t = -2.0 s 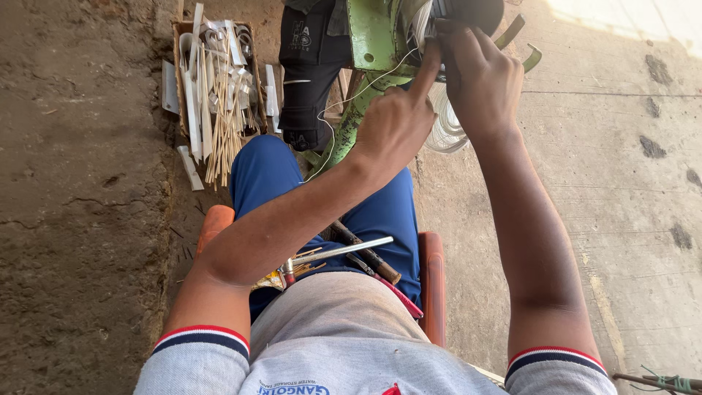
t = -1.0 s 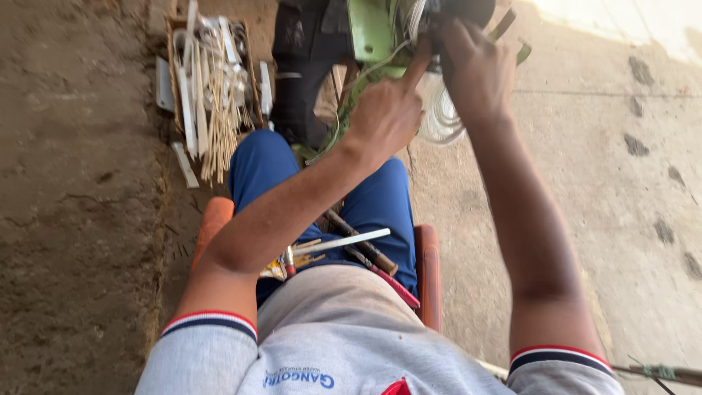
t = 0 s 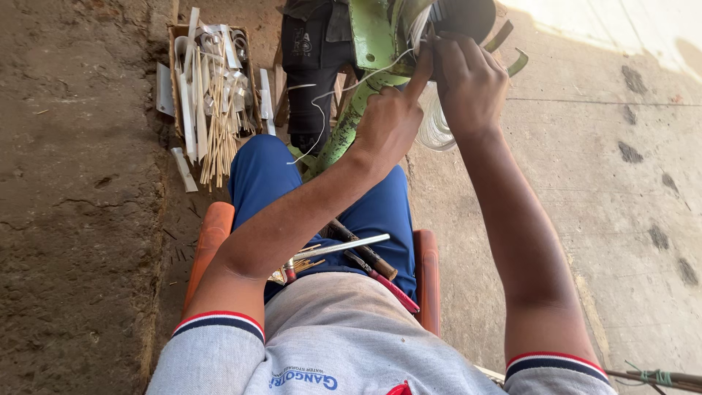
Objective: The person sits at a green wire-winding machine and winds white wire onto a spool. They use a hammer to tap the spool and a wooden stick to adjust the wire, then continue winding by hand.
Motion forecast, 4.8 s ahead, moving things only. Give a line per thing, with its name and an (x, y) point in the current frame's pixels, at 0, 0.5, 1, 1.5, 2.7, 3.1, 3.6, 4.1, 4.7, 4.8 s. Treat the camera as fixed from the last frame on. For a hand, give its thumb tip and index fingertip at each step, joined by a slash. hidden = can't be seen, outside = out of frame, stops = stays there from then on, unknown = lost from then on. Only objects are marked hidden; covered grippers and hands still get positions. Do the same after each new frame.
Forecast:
red-tipped mallet with metal handle: (324, 251) (324, 251) (324, 251) (326, 242) (484, 188) (495, 101) (486, 88) (481, 90) stops
left hand: (391, 114)/(389, 113) (385, 113)/(394, 101) (402, 68)/(411, 55) (406, 71)/(413, 48) (413, 38)/(409, 44) (448, 25)/(436, 30) (434, 45)/(429, 41) (439, 50)/(430, 45) (446, 44)/(437, 40) (451, 41)/(439, 39)
right hand: (442, 49)/(442, 44) (452, 90)/(454, 75) (355, 231)/(355, 224) (337, 249)/(335, 236) (495, 176)/(493, 167) (509, 101)/(497, 98) (504, 89)/(484, 86) (490, 88)/(484, 83) (492, 93)/(485, 88) (494, 93)/(486, 91)

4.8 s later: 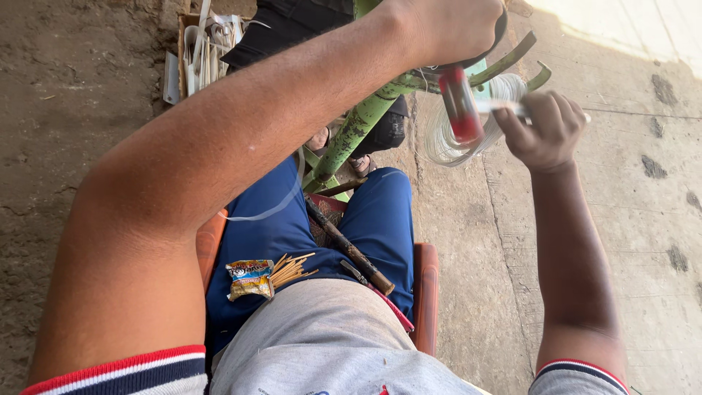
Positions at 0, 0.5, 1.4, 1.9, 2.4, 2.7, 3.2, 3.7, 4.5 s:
red-tipped mallet with metal handle: (491, 108) (498, 107) (499, 115) (489, 89) (487, 81) (487, 83) (486, 78) (505, 99) (501, 101)
left hand: (463, 40)/(449, 37) (444, 52)/(434, 45) (402, 67)/(417, 53) (402, 63)/(399, 53) (399, 63)/(402, 56) (400, 66)/(404, 50) (396, 58)/(402, 56) (397, 67)/(404, 63) (403, 80)/(419, 78)
right hand: (507, 101)/(498, 101) (511, 108)/(501, 105) (520, 109)/(509, 109) (491, 93)/(484, 80) (498, 91)/(498, 68) (493, 96)/(504, 95) (497, 89)/(490, 74) (530, 105)/(522, 103) (522, 105)/(510, 96)

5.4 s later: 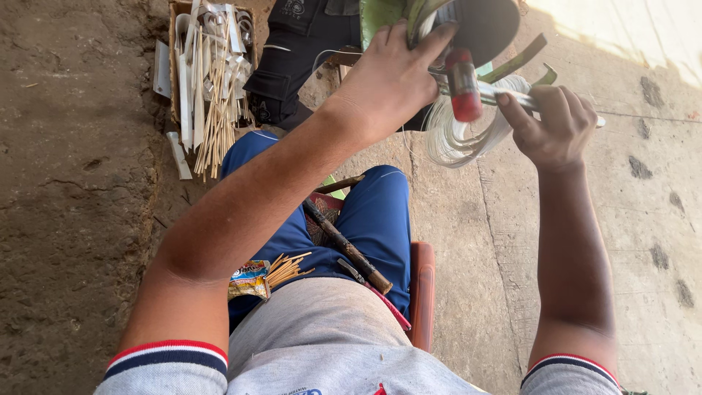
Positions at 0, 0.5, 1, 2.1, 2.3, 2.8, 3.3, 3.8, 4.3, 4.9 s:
red-tipped mallet with metal handle: (499, 97) (495, 91) (512, 122) (383, 255) (388, 256) (385, 262) (383, 260) (381, 259) (395, 253) (434, 215)
left hand: (399, 100)/(408, 93) (393, 102)/(401, 93) (396, 94)/(400, 86) (428, 50)/(424, 56) (432, 51)/(430, 50) (447, 38)/(432, 45) (435, 33)/(433, 41) (463, 32)/(446, 19) (427, 73)/(432, 57) (267, 196)/(265, 192)
right hand: (519, 100)/(504, 94) (510, 103)/(504, 92) (523, 117)/(521, 112) (396, 257)/(397, 248) (395, 260)/(399, 249) (386, 270)/(394, 256) (386, 268)/(390, 253) (385, 269)/(389, 252) (397, 262)/(399, 250) (429, 239)/(436, 220)

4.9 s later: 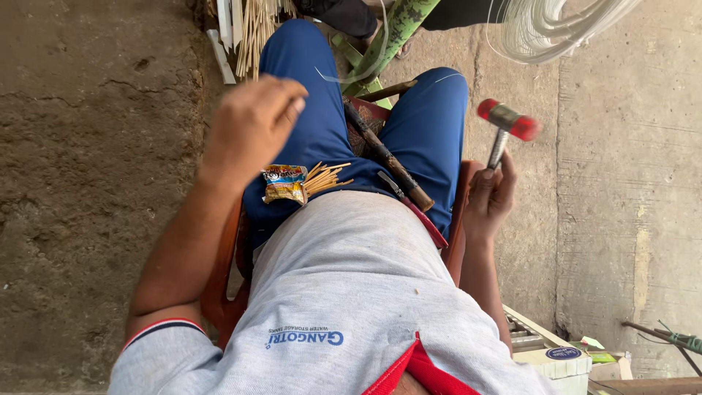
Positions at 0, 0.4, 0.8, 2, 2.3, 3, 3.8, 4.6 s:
red-tipped mallet with metal handle: (500, 143) (500, 142) (589, 171) (665, 239) (665, 244) (554, 303) (548, 293) (611, 360)
dark wooden stick: (387, 157) (390, 159) (426, 181) (557, 75) (556, 72) (560, 73) (560, 65) (568, 73)
left hand: (306, 101)/(303, 95) (414, 203)/(424, 189) (459, 217)/(477, 197) (592, 276)/(577, 262) (600, 275)/(587, 255) (615, 260)/(623, 258) (627, 246)/(628, 242) (653, 251)/(639, 242)
right hand: (489, 170)/(502, 149) (489, 172)/(500, 150) (563, 203)/(582, 183) (618, 253)/(660, 242) (612, 258)/(659, 244) (551, 277)/(566, 265) (536, 264)/(549, 261) (588, 365)/(587, 312)

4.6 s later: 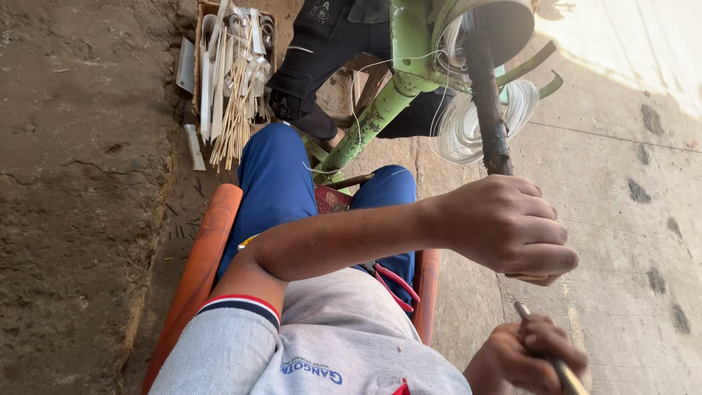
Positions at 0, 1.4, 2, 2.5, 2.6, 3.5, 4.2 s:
red-tipped mallet with metal handle: (565, 373) (559, 368) (510, 287) (572, 270) (550, 251) (476, 238) (473, 237)
dark wooden stick: (496, 151) (501, 148) (489, 130) (513, 215) (506, 216) (461, 252) (456, 253)
left hand: (569, 265)/(560, 259) (582, 262)/(583, 257) (568, 217)/(541, 212) (540, 353)/(522, 344) (527, 352)/(517, 346) (471, 43)/(465, 31) (452, 18)/(447, 34)
right hand: (549, 379)/(540, 337) (543, 375)/(541, 340) (505, 292)/(505, 287) (533, 291)/(563, 272) (526, 279)/(541, 251) (469, 259)/(464, 222) (461, 256)/(458, 220)

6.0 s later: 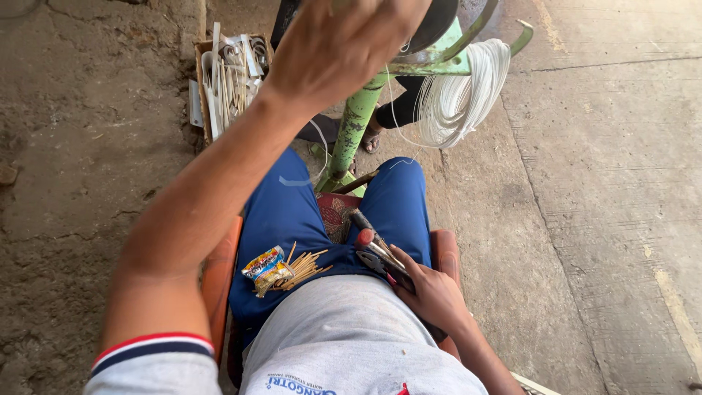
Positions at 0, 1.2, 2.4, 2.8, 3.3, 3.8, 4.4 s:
red-tipped mallet with metal handle: (384, 255) (380, 278) (390, 287) stops
metal cylinder spool on green swivel mount: (409, 16) (398, 15) (414, 17) (396, 8) (397, 6) (407, 3) (412, 9)
coil of white wire: (463, 93) (463, 93) (300, 1) (292, 21) stops
right hand: (396, 288)/(396, 243) (410, 298)/(388, 278) (435, 210)/(439, 178) (421, 70)/(409, 39) (415, 33)/(420, 32) (417, 69)/(420, 21) (423, 78)/(433, 21)

